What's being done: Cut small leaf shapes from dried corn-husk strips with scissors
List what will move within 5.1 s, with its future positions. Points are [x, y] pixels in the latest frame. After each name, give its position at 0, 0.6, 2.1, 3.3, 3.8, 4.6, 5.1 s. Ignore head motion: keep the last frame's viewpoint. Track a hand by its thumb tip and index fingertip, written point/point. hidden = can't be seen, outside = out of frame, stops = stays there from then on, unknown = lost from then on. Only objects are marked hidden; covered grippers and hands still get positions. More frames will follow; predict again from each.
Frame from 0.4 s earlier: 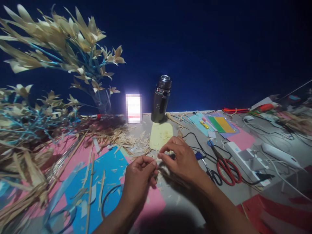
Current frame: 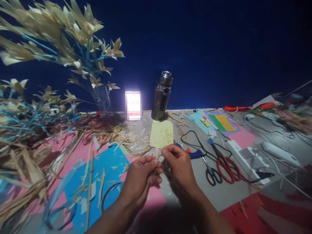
small corn-husk flower: [160, 159] [161, 161] [159, 160] [158, 168] [160, 168] [161, 170] [164, 169]
left hand: [162, 161]/[158, 163] [162, 163]/[159, 166] [159, 161]/[156, 163] [161, 170]/[159, 170] [163, 169]/[160, 174] [160, 166]/[161, 173] [161, 168]/[159, 171]
right hand: [163, 150]/[163, 154] [165, 152]/[165, 158] [163, 157]/[161, 162] [164, 166]/[165, 170] [164, 167]/[163, 170] [164, 164]/[164, 167] [169, 164]/[167, 165]

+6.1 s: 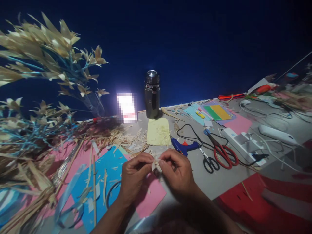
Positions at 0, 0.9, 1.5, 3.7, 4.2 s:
small corn-husk flower: [156, 166] [153, 159] [123, 164] [61, 173] [128, 158]
left hand: [155, 163]/[152, 166] [156, 163]/[152, 161] [132, 168]/[127, 174] [77, 175]/[70, 188] [134, 162]/[131, 164]
right hand: [161, 161]/[160, 167] [157, 158]/[156, 163] [165, 166]/[168, 175] [138, 129]/[136, 127] [147, 178]/[135, 179]

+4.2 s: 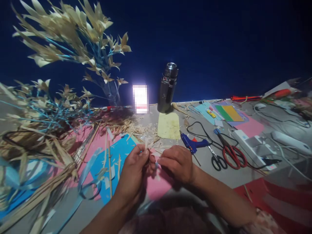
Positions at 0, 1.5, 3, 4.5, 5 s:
small corn-husk flower: [146, 144] [158, 136] [158, 139] [168, 143] [167, 144]
blue hot glue gun: [193, 144] [184, 156] [188, 140] [196, 137] [196, 137]
left hand: [152, 148]/[148, 150] [158, 132]/[152, 135] [160, 134]/[151, 136] [170, 146]/[165, 149] [170, 146]/[165, 150]
right hand: [165, 163]/[154, 163] [193, 170]/[184, 160] [192, 146]/[190, 138] [169, 138]/[169, 141] [168, 139]/[166, 142]

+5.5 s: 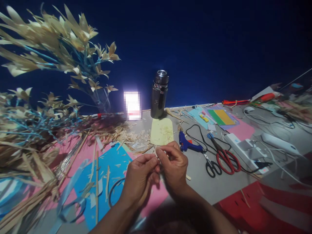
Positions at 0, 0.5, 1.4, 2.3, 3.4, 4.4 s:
small corn-husk flower: [156, 155] [150, 157] [156, 162] [162, 168] [160, 161] [164, 161]
left hand: [160, 158]/[158, 161] [153, 156]/[152, 158] [158, 164]/[156, 168] [157, 169]/[154, 172] [159, 166]/[157, 167] [164, 167]/[163, 166]
right hand: [159, 151]/[157, 151] [165, 154]/[163, 155] [160, 164]/[159, 166] [168, 168]/[168, 167] [164, 160]/[162, 157] [163, 157]/[164, 155]

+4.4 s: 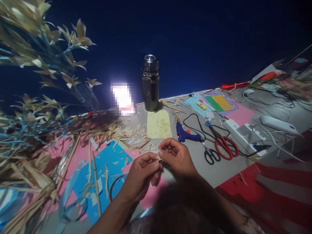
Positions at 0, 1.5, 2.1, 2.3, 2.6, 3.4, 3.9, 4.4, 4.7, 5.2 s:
small corn-husk flower: [159, 157] [157, 159] [157, 156] [158, 159] [159, 164] [160, 161] [167, 157] [175, 148] [159, 163] [154, 168]
left hand: [160, 163]/[159, 162] [156, 160]/[155, 172] [157, 159]/[157, 165] [159, 159]/[158, 171] [161, 163]/[159, 181] [160, 162]/[160, 171] [156, 158]/[155, 157] [115, 167]/[110, 164] [154, 169]/[155, 164] [154, 173]/[156, 178]
right hand: [158, 152]/[160, 150] [159, 159]/[157, 160] [159, 162]/[163, 152] [159, 164]/[163, 148] [157, 169]/[161, 153] [165, 153]/[162, 153] [171, 149]/[170, 155] [177, 145]/[177, 148] [162, 156]/[163, 159] [155, 158]/[157, 163]

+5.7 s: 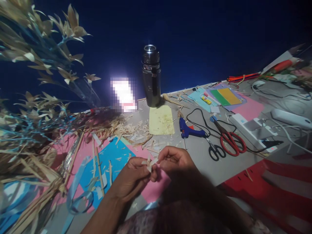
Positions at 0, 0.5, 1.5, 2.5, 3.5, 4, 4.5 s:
small corn-husk flower: [150, 164] [149, 168] [133, 157] [134, 153] [133, 151] [128, 153] [127, 156]
left hand: [153, 170]/[153, 170] [154, 175]/[153, 177] [137, 160]/[140, 161] [137, 155]/[139, 163] [135, 159]/[139, 168] [132, 157]/[135, 159] [131, 162]/[136, 162]
right hand: [157, 165]/[160, 165] [154, 168]/[158, 169] [150, 161]/[153, 161] [154, 142]/[156, 147] [152, 148]/[158, 158] [148, 155]/[154, 163] [147, 157]/[153, 163]

